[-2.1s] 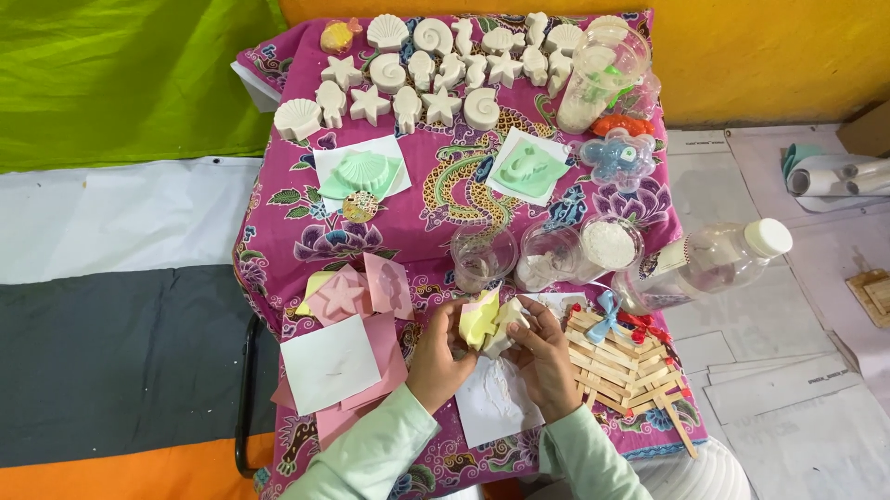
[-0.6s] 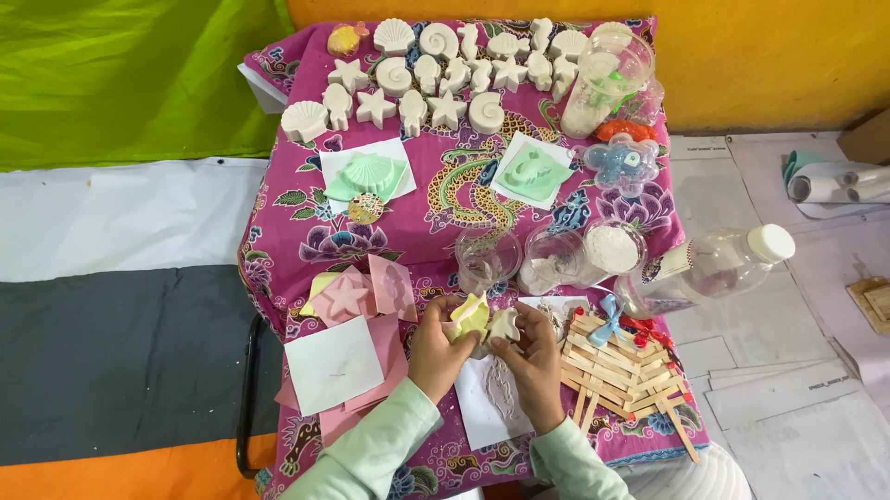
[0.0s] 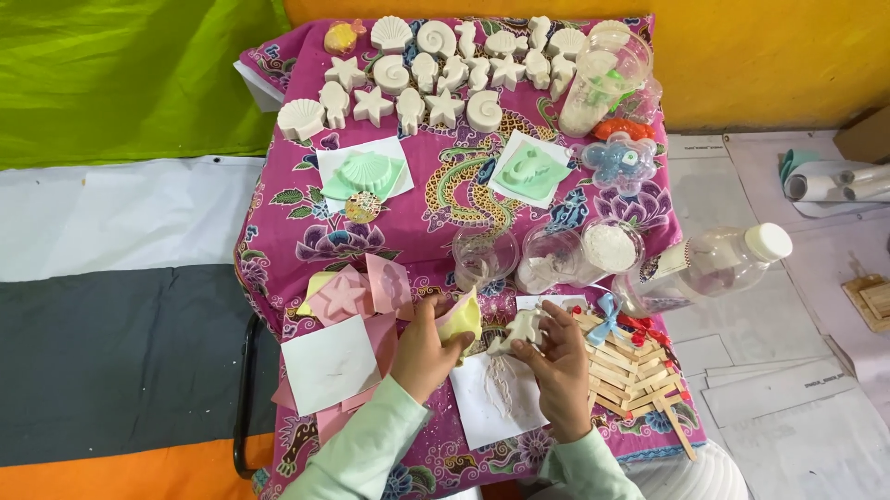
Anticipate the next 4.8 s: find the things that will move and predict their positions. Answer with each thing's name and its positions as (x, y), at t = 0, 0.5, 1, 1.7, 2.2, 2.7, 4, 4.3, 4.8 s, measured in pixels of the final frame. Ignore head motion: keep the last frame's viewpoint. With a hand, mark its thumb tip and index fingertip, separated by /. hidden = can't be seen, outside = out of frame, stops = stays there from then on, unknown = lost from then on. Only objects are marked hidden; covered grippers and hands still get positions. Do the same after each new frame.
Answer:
yellow silicone mold: (460, 319) (496, 330) (510, 335) (490, 330) (484, 348) (480, 350) (380, 281) (342, 269) (339, 283)
white plaster dolphin: (521, 331) (521, 334) (480, 327) (433, 320) (425, 318) (425, 317) (336, 318) (333, 321) (369, 320)
left hand: (470, 339)/(443, 299) (508, 378)/(493, 315) (485, 362)/(475, 309) (428, 349)/(435, 293) (422, 345)/(424, 293) (420, 343)/(426, 291) (333, 353)/(330, 286) (329, 355)/(332, 300) (366, 347)/(372, 300)
right hand: (518, 348)/(543, 304) (501, 360)/(540, 305) (481, 350)/(519, 294) (501, 345)/(501, 345) (492, 341)/(495, 339) (493, 348)/(501, 332) (385, 308)/(390, 285) (356, 291)/(357, 278) (370, 305)/(363, 273)

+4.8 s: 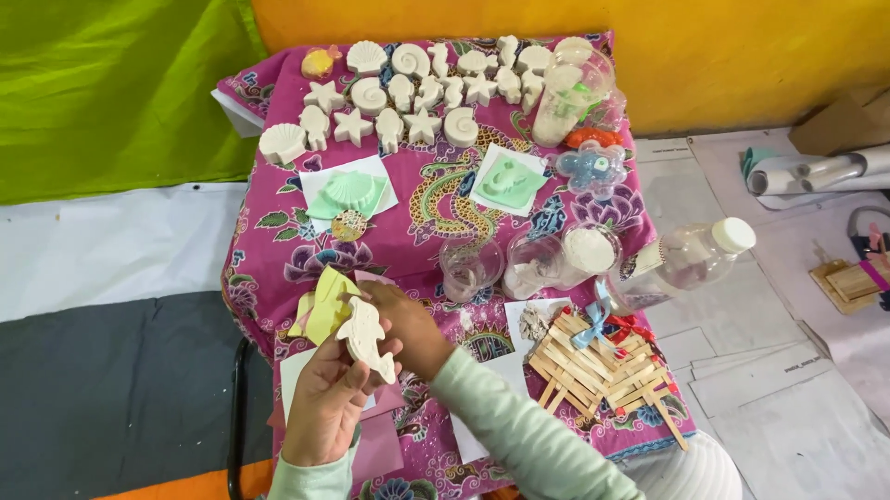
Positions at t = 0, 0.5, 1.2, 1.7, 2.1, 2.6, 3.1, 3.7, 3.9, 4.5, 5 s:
white plaster dolphin: (366, 337) (401, 325) (438, 337) (438, 337) (440, 341) (437, 342) (437, 343) (437, 342) (444, 329) (450, 335) (441, 330)
woven popsicle-stick fan with blue ribbon: (577, 364) (565, 354) (587, 335) (601, 344) (599, 352) stops
wooden popsicle stick: hidden hidden hidden hidden hidden hidden (566, 379) (581, 373) (589, 334) (553, 317) (490, 334)
left hand: (365, 365)/(367, 318) (399, 350)/(401, 315) (432, 358)/(444, 326) (432, 359)/(444, 328) (433, 361)/(446, 329) (431, 363)/(443, 332) (431, 363)/(444, 335) (430, 362)/(445, 335) (436, 354)/(448, 314) (437, 357)/(456, 321) (429, 349)/(446, 308)
right hand: (364, 323)/(354, 292) (556, 338)/(554, 314) (550, 405)/(556, 398) (576, 397)/(578, 392) (559, 343)/(577, 346) (566, 347)/(579, 349) (571, 376)/(579, 380) (582, 389)/(564, 373) (595, 351)/(602, 337) (562, 320)/(551, 321) (499, 360)/(496, 339)

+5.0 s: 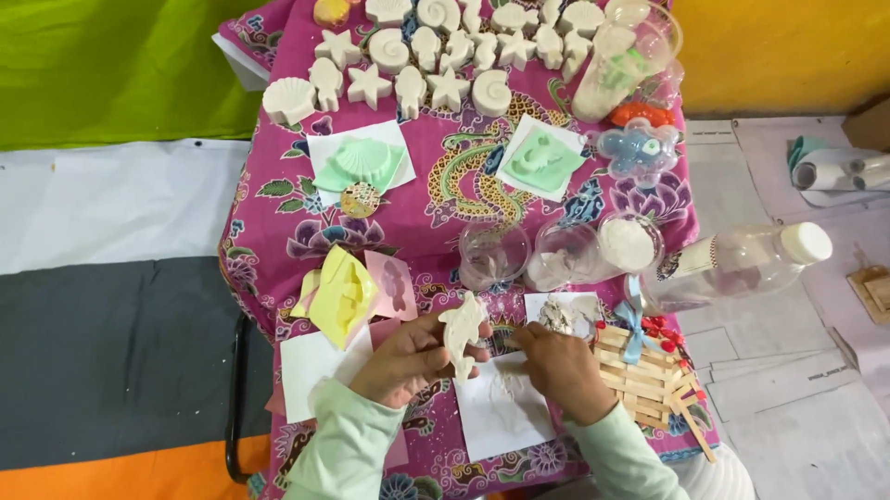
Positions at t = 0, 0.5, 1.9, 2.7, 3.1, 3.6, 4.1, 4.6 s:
white plaster dolphin: (463, 333) (466, 331) (471, 335) (473, 337) (473, 334) (471, 336) (475, 331) (482, 327)
wooden popsicle stick: (512, 331) (528, 282) (547, 325) (552, 319) (568, 322) (536, 331) (530, 335) (529, 336)
white paper square with plaster smears: (503, 406) (495, 350) (484, 351) stops
left hand: (449, 355)/(469, 307) (451, 356)/(472, 316) (453, 347)/(475, 324) (453, 345)/(478, 316) (453, 342)/(473, 326) (454, 343)/(476, 321) (473, 351)/(468, 292) (481, 353)/(452, 291)
right hand: (519, 359)/(518, 337) (525, 318)/(519, 293) (547, 349)/(537, 328) (554, 332)/(540, 327) (570, 330)/(556, 326) (540, 343)/(538, 320) (511, 345)/(513, 320) (497, 356)/(504, 326)

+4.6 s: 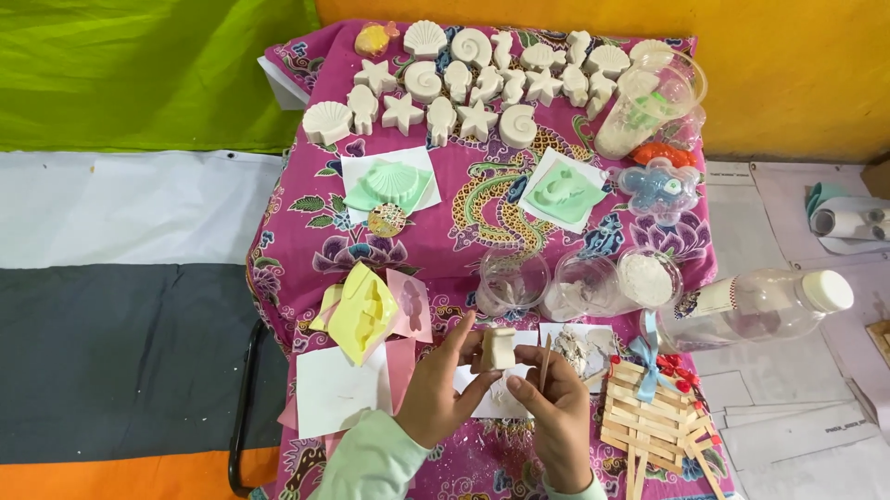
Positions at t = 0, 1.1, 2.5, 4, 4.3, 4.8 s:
wooden popsicle stick: (545, 362) (563, 355) (546, 362) (576, 328) (571, 330) (540, 333)
left hand: (497, 376)/(472, 312) (480, 370)/(459, 331) (501, 388)/(497, 341) (498, 369)/(492, 322) (498, 368)/(492, 320) (490, 358)/(506, 335)
right hand: (512, 381)/(520, 351) (541, 362)/(541, 364) (510, 381)/(511, 363) (580, 342)/(588, 325) (575, 345)/(581, 329) (549, 346)/(551, 336)

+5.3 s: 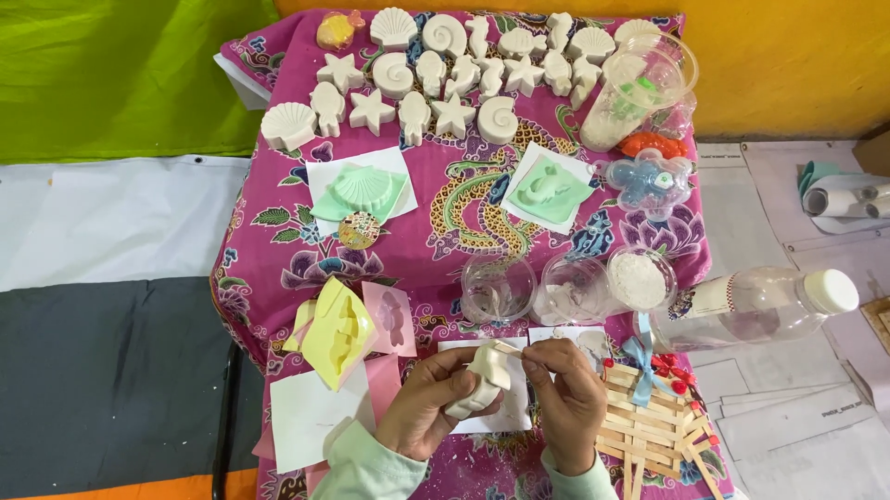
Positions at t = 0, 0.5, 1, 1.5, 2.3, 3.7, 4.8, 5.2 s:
wooden popsicle stick: (513, 351) (511, 355) (505, 354) (501, 356) (503, 366) (504, 372) (509, 354) (506, 359)
right hand: (523, 366)/(524, 355) (520, 367)/(519, 357) (515, 369)/(514, 357) (516, 376)/(511, 364) (517, 381)/(510, 369) (515, 383)/(510, 371) (518, 371)/(518, 361) (518, 376)/(518, 364)

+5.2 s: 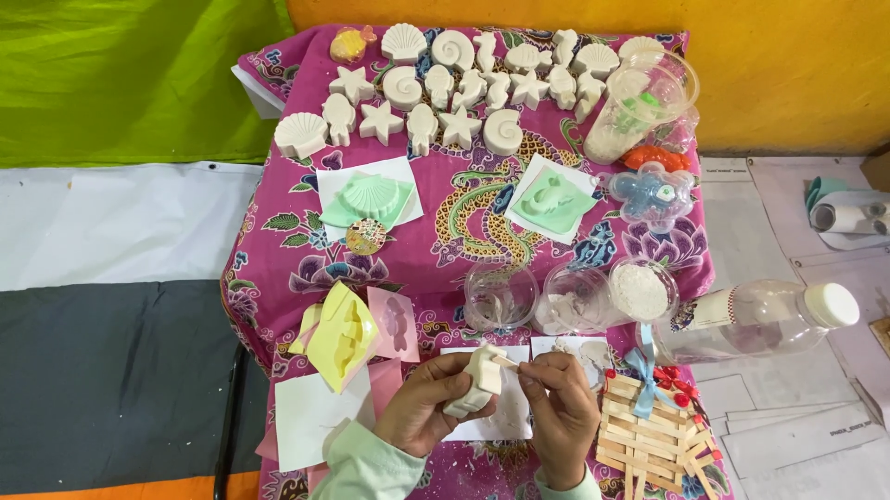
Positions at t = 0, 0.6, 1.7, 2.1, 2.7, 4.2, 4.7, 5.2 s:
wooden popsicle stick: (509, 364) (506, 373) (502, 357) (505, 351) (501, 345) (509, 359) stops
left hand: (465, 379)/(484, 361) (463, 379)/(484, 363) (457, 358)/(488, 355) (457, 358)/(483, 352) (448, 351)/(468, 354) (477, 381)/(492, 372) (477, 380)/(494, 360) (476, 381)/(493, 362)
right hand: (521, 381)/(521, 369) (523, 387)/(519, 376) (510, 373)/(509, 363) stops

